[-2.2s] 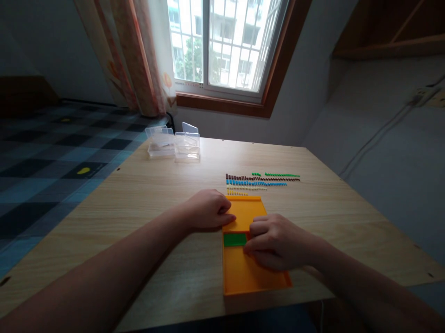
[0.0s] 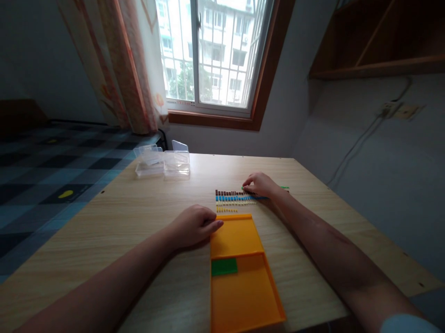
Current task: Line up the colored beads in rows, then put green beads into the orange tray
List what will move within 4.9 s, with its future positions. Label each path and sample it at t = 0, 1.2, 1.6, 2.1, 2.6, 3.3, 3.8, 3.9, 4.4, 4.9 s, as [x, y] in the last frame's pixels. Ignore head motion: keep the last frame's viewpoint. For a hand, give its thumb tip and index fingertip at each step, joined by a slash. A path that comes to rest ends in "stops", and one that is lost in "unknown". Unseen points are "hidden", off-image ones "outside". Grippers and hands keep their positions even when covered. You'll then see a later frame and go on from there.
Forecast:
small bunch of green beads: [243, 189] [247, 273] [244, 267] [240, 263] [249, 271] [241, 267] [250, 271] [251, 272] [240, 268] [240, 267]
right hand: [244, 188]/[243, 188] [254, 270]/[253, 279] [252, 271]/[250, 282] [249, 267]/[246, 276] [254, 267]/[247, 274] [249, 268]/[248, 278] [259, 268]/[252, 275] [263, 273]/[259, 281] [250, 272]/[242, 278] [252, 273]/[246, 279]

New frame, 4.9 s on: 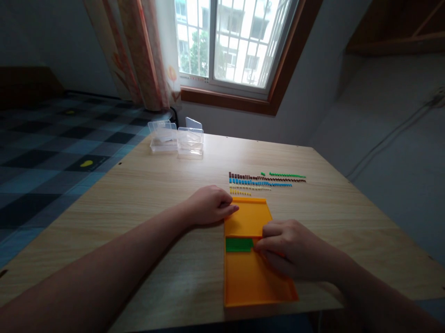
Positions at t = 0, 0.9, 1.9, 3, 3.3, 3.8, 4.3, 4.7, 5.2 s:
green bead: [262, 174] [262, 174] [261, 172] [260, 248] [263, 252] [256, 251] [253, 249] hidden hidden
right hand: [263, 252]/[256, 257] [269, 239]/[262, 245] [262, 172]/[261, 172] [267, 251]/[263, 258] [267, 250]/[265, 257] [268, 255]/[264, 263] [264, 257]/[258, 261] [275, 208]/[271, 213] [294, 168]/[290, 165]

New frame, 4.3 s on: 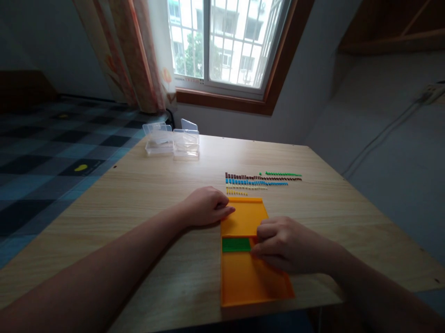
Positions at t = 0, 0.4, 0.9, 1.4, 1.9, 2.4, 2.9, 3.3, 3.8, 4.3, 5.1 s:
green bead: [261, 174] [261, 174] [261, 174] [261, 174] [258, 171] [258, 172] [259, 209] [260, 253] [252, 245] [254, 241] hidden
right hand: [260, 256]/[255, 261] [270, 207]/[267, 212] [290, 167]/[286, 165] [260, 171]/[260, 171] [258, 169]/[256, 169] [258, 172]/[257, 172] [261, 255]/[265, 259] [265, 255]/[265, 261] [260, 245]/[257, 252] [261, 244]/[265, 253] [273, 184]/[269, 186]

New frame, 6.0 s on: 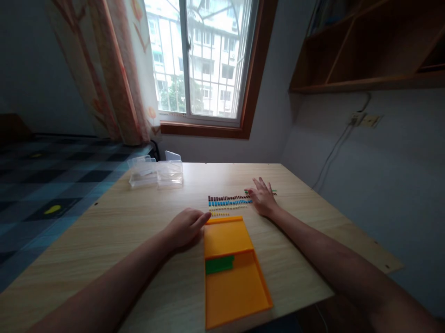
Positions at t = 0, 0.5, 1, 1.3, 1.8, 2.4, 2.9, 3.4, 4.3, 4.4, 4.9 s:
green bead: [245, 191] [244, 192] [245, 193] [245, 193] [243, 193] [242, 193] [242, 192] [241, 192] [241, 267] [243, 270] [243, 274]
right hand: [248, 190]/[245, 190] [247, 190]/[243, 192] [250, 188]/[245, 191] [248, 189]/[244, 193] [245, 181]/[242, 188] [242, 191]/[241, 191] [242, 191]/[241, 191] [242, 192]/[241, 191] [246, 267]/[241, 268] [245, 269]/[241, 272] [252, 272]/[246, 278]

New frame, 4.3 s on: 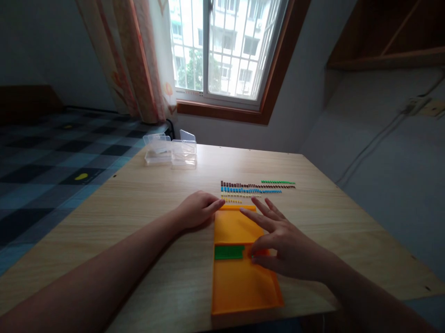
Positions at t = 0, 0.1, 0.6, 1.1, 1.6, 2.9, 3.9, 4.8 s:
right hand: [255, 257]/[250, 257] [254, 259]/[249, 261] [261, 263]/[255, 268] [254, 259]/[247, 261] [254, 255]/[247, 259] [264, 179]/[260, 179] [258, 179]/[257, 179] [259, 176]/[259, 176]

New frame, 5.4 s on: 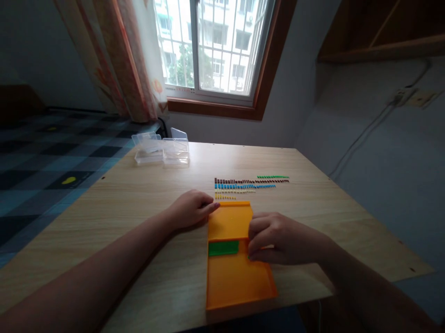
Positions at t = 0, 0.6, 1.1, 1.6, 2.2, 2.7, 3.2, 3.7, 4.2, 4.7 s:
green bead: [248, 256] [243, 257] [240, 253] [238, 250] [239, 250] [238, 250] [238, 250] [238, 249] hidden hidden
left hand: [219, 205]/[202, 215] [218, 210]/[200, 214] [219, 210]/[201, 214] [219, 211]/[201, 214] [220, 209]/[202, 216] [220, 209]/[202, 215] [220, 209]/[202, 217] [220, 209]/[202, 216] [218, 210]/[202, 214] [217, 217]/[203, 217]
right hand: [251, 260]/[252, 263] [245, 258]/[248, 262] [242, 255]/[246, 257] [241, 250]/[246, 254] [241, 252]/[247, 254] [240, 251]/[245, 253] [241, 250]/[246, 254] [241, 251]/[245, 255] [267, 187]/[265, 190] [260, 174]/[258, 174]

